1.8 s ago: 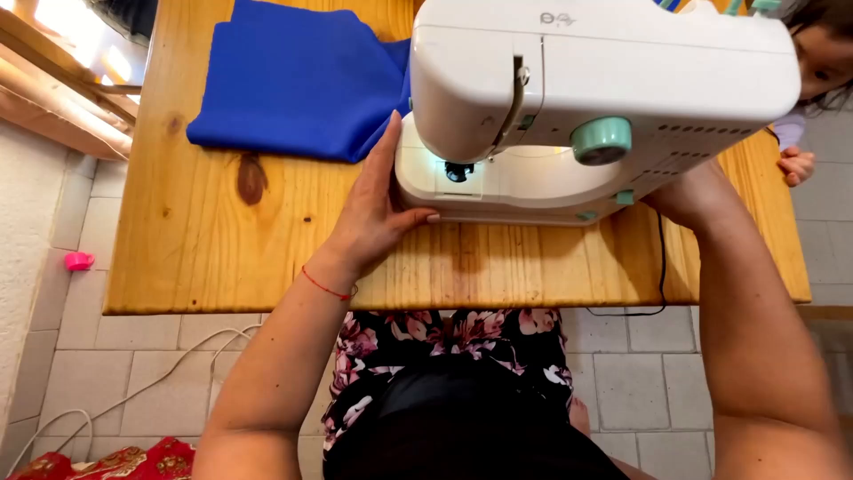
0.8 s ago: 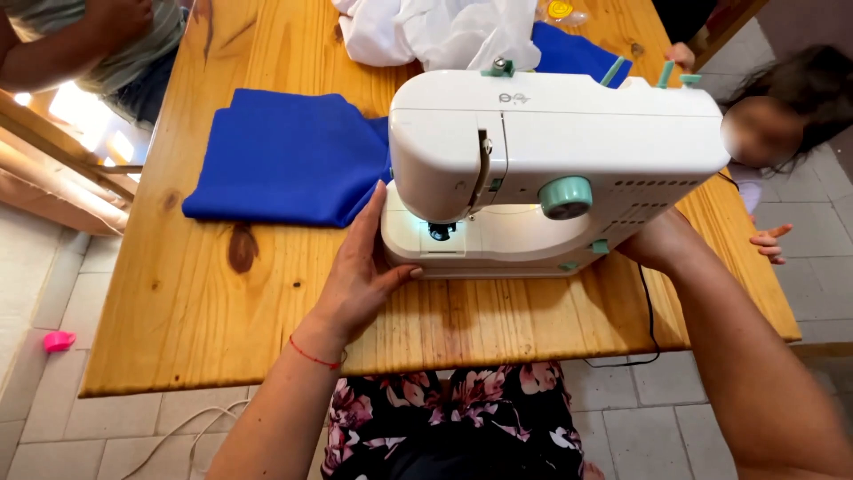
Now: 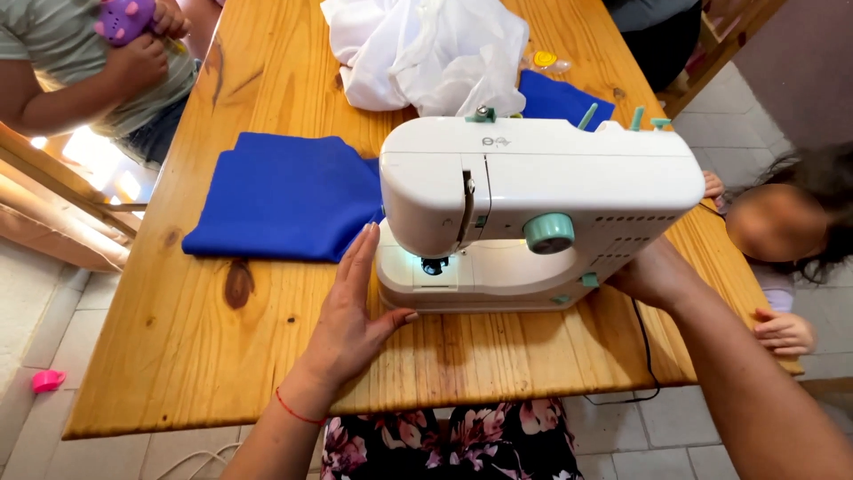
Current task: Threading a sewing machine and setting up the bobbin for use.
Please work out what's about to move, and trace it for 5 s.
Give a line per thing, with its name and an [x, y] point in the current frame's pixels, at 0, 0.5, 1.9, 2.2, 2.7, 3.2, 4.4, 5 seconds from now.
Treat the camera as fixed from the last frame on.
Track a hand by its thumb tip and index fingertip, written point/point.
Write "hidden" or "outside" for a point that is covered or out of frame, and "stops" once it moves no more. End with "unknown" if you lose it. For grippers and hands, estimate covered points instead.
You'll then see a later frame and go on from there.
metal bobbin with blue thread: hidden hidden [423, 298] [424, 299] [417, 293] [431, 290] [435, 267] [441, 271]
left hand: [419, 316]/[374, 227] [392, 326]/[343, 248] [421, 302]/[417, 289] [422, 308]/[419, 295] [419, 299]/[412, 286] [428, 287]/[429, 276] [444, 293]/[432, 276] [431, 301]/[430, 270]
right hand: [618, 227]/[634, 213] [656, 230]/[675, 214] [442, 311]/[442, 307] [429, 328]/[442, 290] [434, 323]/[438, 323] [463, 284]/[465, 286] [472, 250]/[478, 260] [479, 250]/[492, 237]

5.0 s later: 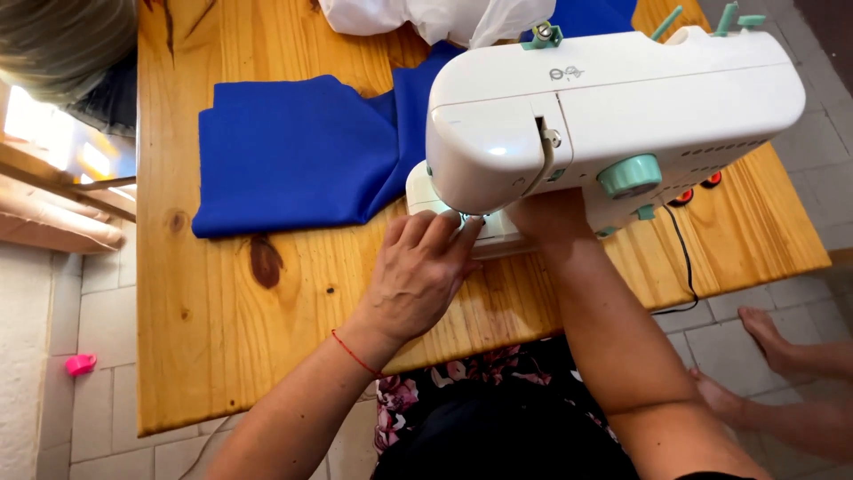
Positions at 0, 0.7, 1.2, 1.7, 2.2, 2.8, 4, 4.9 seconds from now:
white sewing machine: [600, 140] [591, 141] [475, 199] [502, 184] [612, 174] stops
blue thread spool with white core: hidden hidden [665, 105] [758, 84] outside outside outside [696, 39]
left hand: [478, 256]/[474, 224] [484, 254]/[444, 202] [424, 298]/[395, 274] [443, 289]/[384, 249] [382, 309]/[297, 212] outside/[850, 116] [574, 100]/[627, 94] [575, 104]/[609, 125]
right hand: [521, 195]/[536, 178] [631, 249]/[705, 200] [721, 178]/[718, 174] [605, 131]/[617, 132] outside outside outside [704, 31]/[704, 31]

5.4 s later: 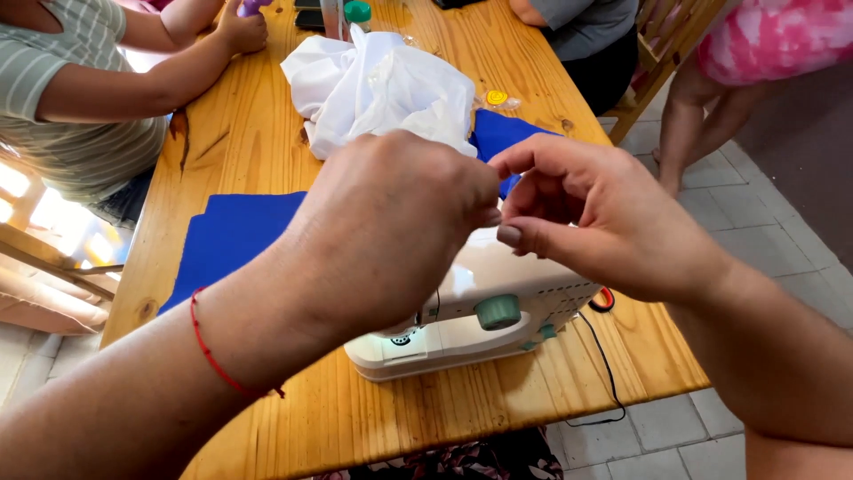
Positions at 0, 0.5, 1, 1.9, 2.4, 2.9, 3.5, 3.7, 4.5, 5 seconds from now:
left hand: [454, 223]/[459, 238] [495, 214]/[482, 236] [521, 217]/[541, 209] [473, 165]/[436, 192] [437, 177]/[409, 198] [403, 191]/[396, 199] [392, 211]/[428, 221] [410, 224]/[420, 224] [404, 230]/[391, 189] [403, 182]/[395, 195]
right hand: [499, 235]/[484, 187] [518, 156]/[522, 156] [519, 200]/[482, 82] [463, 186]/[477, 176] [450, 193]/[454, 200] [457, 197]/[456, 201] [447, 210]/[449, 204] [450, 208]/[450, 202] [478, 192]/[461, 148] [482, 208]/[474, 170]

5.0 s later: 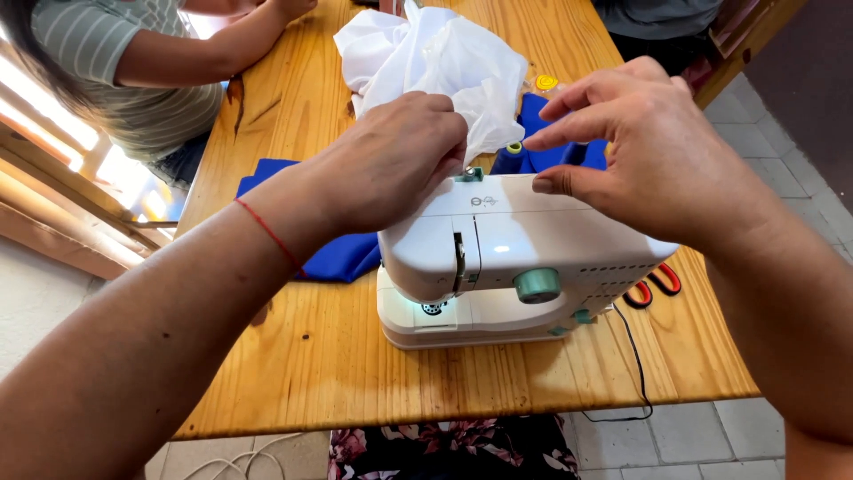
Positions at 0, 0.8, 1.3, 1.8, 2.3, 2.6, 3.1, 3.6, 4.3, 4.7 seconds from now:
left hand: [458, 155]/[447, 168] [418, 166]/[421, 178] [431, 203]/[435, 219] [454, 268]/[458, 266] [468, 347]/[487, 311] [467, 360]/[477, 333] [465, 339]/[473, 333] [429, 344]/[435, 344] [393, 387]/[421, 366] [372, 336]/[379, 335]
right hand: [537, 187]/[532, 147] [518, 174]/[480, 178] [503, 173]/[464, 181] [507, 269]/[493, 259] [492, 369]/[482, 360] [483, 403]/[469, 393] [478, 301]/[477, 305] [454, 294]/[467, 312] [438, 331]/[426, 314] [450, 342]/[454, 337]

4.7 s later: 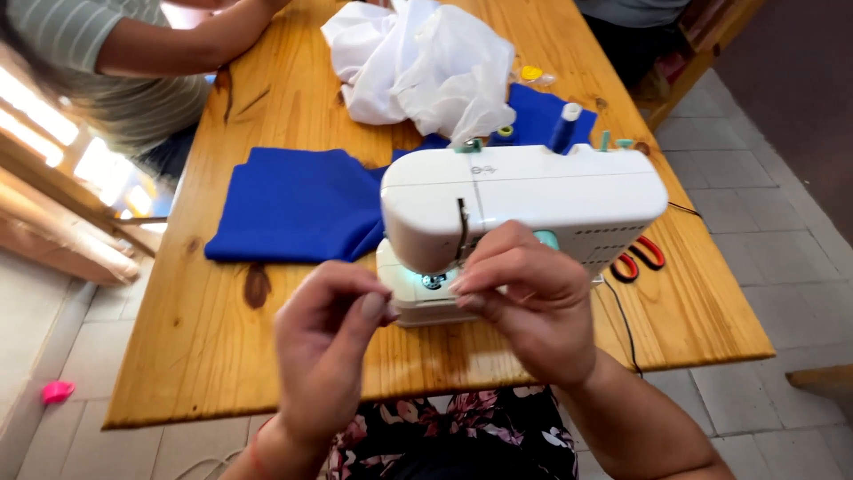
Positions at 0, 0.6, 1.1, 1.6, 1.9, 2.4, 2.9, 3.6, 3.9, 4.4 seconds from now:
left hand: [380, 296]/[387, 295] [425, 286]/[423, 273] [460, 284]/[485, 276] [450, 273]/[445, 277] [445, 264]/[446, 268] [453, 233]/[447, 249] [437, 219]/[444, 201] [464, 215]/[462, 223] [468, 221]/[464, 230] [464, 224]/[457, 242]
right hand: [456, 296]/[461, 290] [480, 278]/[468, 231] [474, 297]/[475, 181] [451, 302]/[443, 239] [463, 266]/[464, 259] [481, 233]/[482, 241] [493, 206]/[493, 214] [509, 228]/[519, 180] [477, 229]/[479, 214] [487, 234]/[479, 230]

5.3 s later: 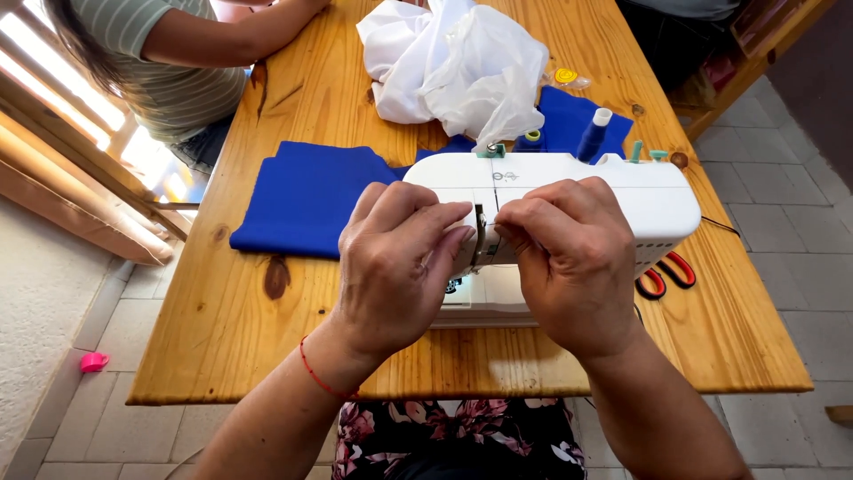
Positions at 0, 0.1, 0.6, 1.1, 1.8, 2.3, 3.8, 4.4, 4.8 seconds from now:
left hand: [460, 219]/[467, 211] [461, 221]/[469, 209] [469, 223]/[474, 214] [467, 223]/[474, 214] [467, 217]/[463, 226] [335, 215]/[340, 219] [470, 402]/[464, 406] [455, 388]/[451, 392] [448, 387]/[443, 388]
right hand: [505, 213]/[503, 216] [503, 212]/[499, 215] [508, 209]/[503, 218] [507, 210]/[500, 216] [504, 214]/[504, 195] [551, 266]/[556, 257] [472, 305]/[477, 320] [461, 277]/[492, 301] [459, 270]/[482, 278]

